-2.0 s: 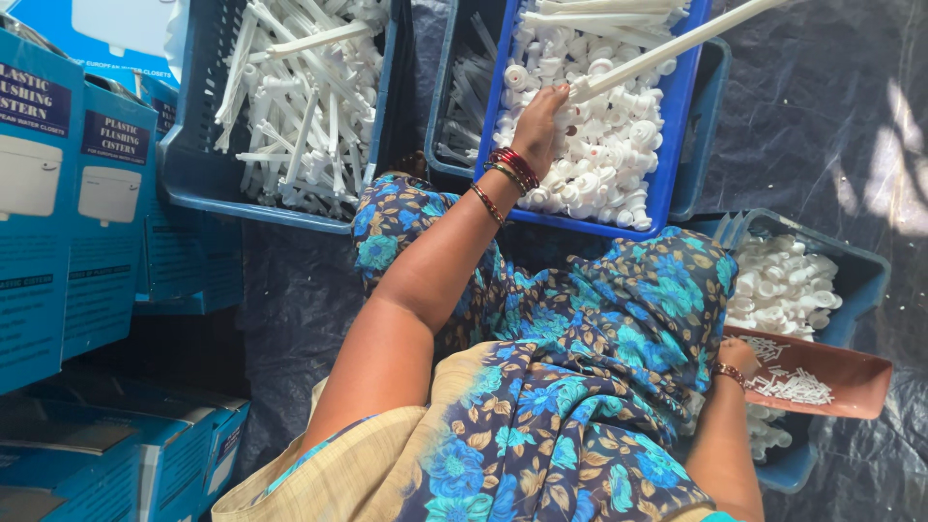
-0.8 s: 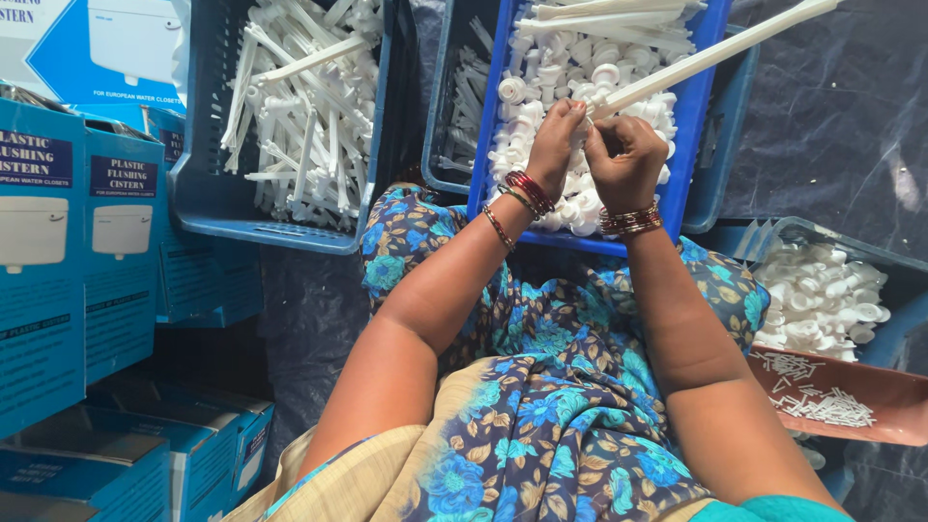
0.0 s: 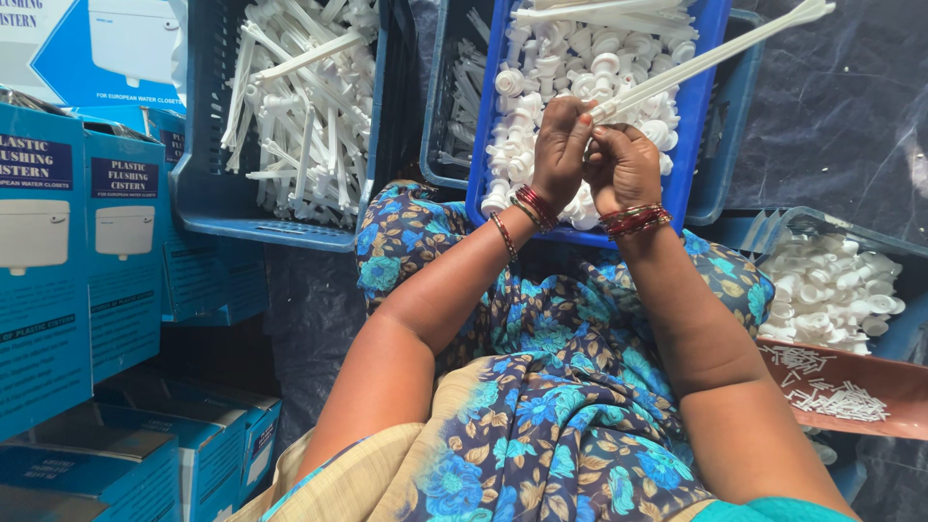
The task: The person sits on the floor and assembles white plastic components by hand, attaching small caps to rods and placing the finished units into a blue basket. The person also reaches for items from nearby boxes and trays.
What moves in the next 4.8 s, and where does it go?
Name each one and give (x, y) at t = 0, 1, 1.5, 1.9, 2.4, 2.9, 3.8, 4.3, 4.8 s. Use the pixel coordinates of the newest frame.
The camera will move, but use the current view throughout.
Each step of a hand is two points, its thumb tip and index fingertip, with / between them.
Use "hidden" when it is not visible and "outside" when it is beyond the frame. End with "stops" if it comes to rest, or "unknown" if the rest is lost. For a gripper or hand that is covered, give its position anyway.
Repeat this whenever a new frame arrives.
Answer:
long white plastic rod: (708, 59) (677, 170) (616, 44) (269, 23) (282, 22) stops
long white plastic rod: hidden hidden hidden hidden hidden (624, 12) (592, 121) (656, 78) (709, 83)
left hand: (586, 118)/(590, 112) (583, 110)/(584, 109) (518, 66)/(503, 70) (486, 56)/(426, 46) (520, 58)/(479, 51) (524, 59)/(489, 54) (557, 88)/(545, 89) (613, 146)/(610, 106) (605, 122)/(608, 95)
right hand: (599, 129)/(601, 132) (577, 144)/(605, 129) (593, 115)/(628, 79) (611, 76)/(625, 62) (578, 38)/outside (594, 82)/(595, 54) (588, 158)/(611, 144) (644, 113)/(645, 98) (691, 106)/(712, 67)

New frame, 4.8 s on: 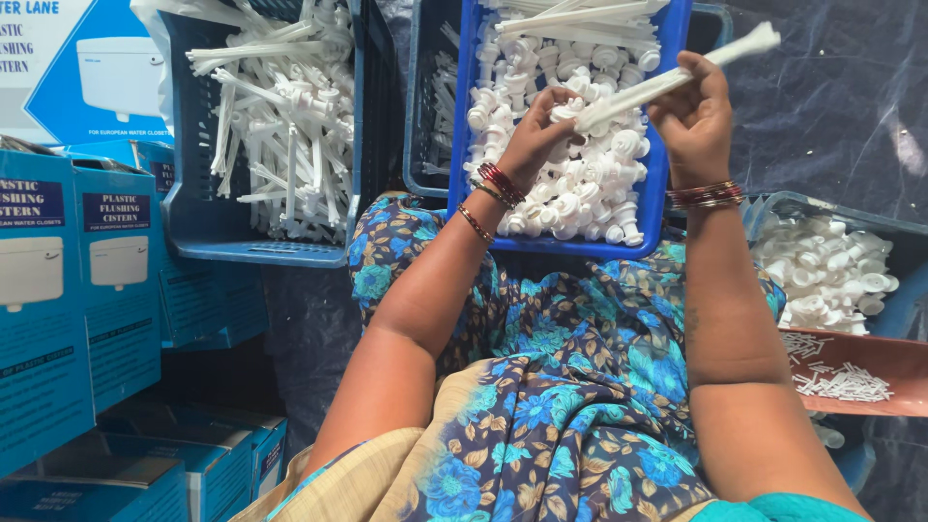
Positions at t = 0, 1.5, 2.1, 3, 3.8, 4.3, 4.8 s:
long white plastic rod: (676, 78) (645, 137) (644, 130) (649, 132) (652, 131) (649, 134) (664, 127)
right hand: (660, 102)/(677, 63) (592, 131)/(592, 108) stops

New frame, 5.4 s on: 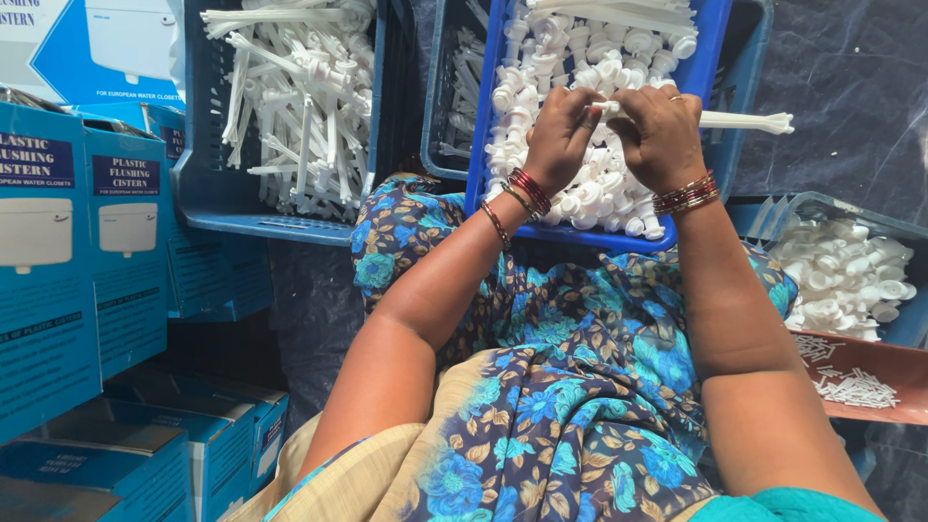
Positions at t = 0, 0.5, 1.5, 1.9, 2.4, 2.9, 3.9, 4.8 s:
long white plastic rod: (696, 117) (710, 31) (683, 14) (692, 15) (722, 18) (727, 29) (710, 99) (680, 154)
small white plastic cap: (600, 107) (575, 99) (575, 87) (576, 89) (587, 94) (591, 101) (602, 100) (591, 118)
left hand: (601, 109)/(602, 98) (568, 75)/(582, 74) (568, 65)/(577, 69) (569, 68)/(579, 71) (579, 74)/(589, 76) (585, 83)/(593, 87) (591, 99)/(593, 94) (588, 102)/(588, 102)
right hand: (609, 123)/(612, 99) (863, 233)/(880, 235) (736, 321)/(747, 327) (817, 192)/(828, 179) (593, 108)/(600, 100) (589, 113)/(598, 112) (589, 137)/(631, 90) (582, 127)/(606, 111)

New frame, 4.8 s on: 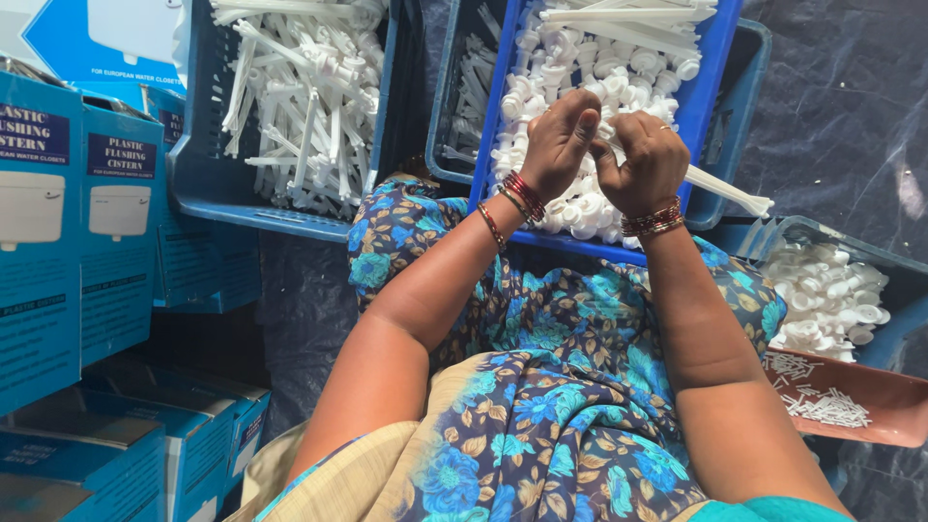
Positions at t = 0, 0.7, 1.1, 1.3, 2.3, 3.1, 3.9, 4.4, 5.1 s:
long white plastic rod: (682, 170) (685, 157) (686, 158) (683, 158) (432, 24) hidden hidden hidden hidden
long white plastic rod: hidden hidden hidden hidden hidden (632, 0) (749, 180) (740, 185) hidden
small white plastic cap: (597, 129) (588, 132) (590, 137) (590, 137) (432, 46) hidden hidden hidden hidden
left hand: (596, 113)/(595, 113) (591, 147)/(593, 109) (594, 155)/(596, 115) (597, 158)/(598, 116) (469, 42)/(422, 23) (534, 67)/(504, 46) outside outside outside
right hand: (587, 138)/(611, 124) (601, 146)/(613, 121) (600, 156)/(611, 123) (600, 157)/(612, 123) (636, 109)/(662, 74) (594, 13)/outside (721, 164)/(735, 167) (693, 183)/(713, 186) (742, 222)/(762, 217)

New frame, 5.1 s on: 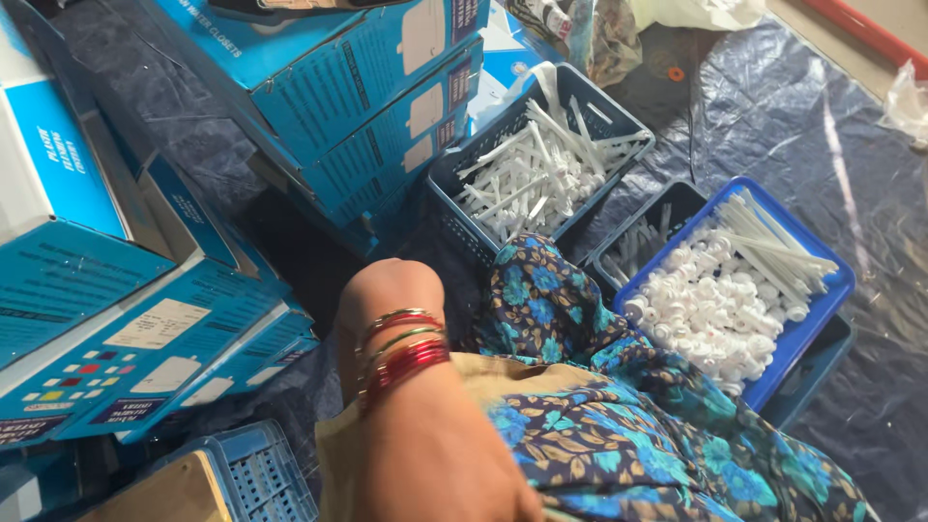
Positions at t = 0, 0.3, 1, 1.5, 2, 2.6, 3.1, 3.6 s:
left hand: outside outside/(685, 518) outside/(610, 515) outside (605, 517)/(639, 519) outside outside (804, 517)/outside

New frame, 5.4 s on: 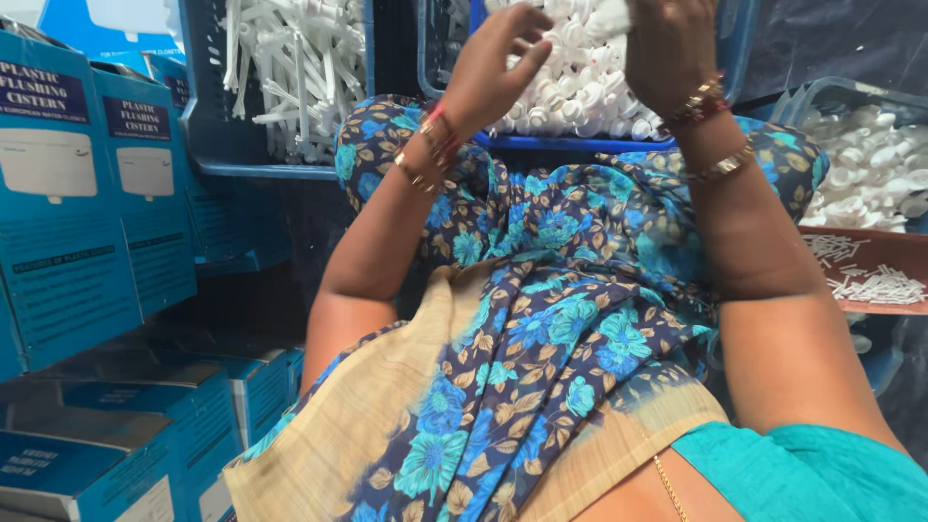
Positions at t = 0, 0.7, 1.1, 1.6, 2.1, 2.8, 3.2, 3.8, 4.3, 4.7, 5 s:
long white plastic rod: (624, 20) outside outside outside outside outside outside outside outside outside outside
small white plastic cap: hidden hidden outside outside outside outside outside (582, 7) (568, 26) (568, 23) (571, 12)
left hand: (548, 55)/(547, 28) (560, 94)/(547, 66) (579, 19)/outside outside outside (585, 4)/outside (581, 5)/outside (585, 22)/outside (563, 3)/(578, 3) outside outside
right hand: (644, 25)/outside (594, 1)/outside outside outside (595, 3)/outside (592, 4)/outside (590, 5)/outside (593, 25)/outside (894, 97)/outside (740, 238)/(759, 233) (738, 231)/(751, 226)

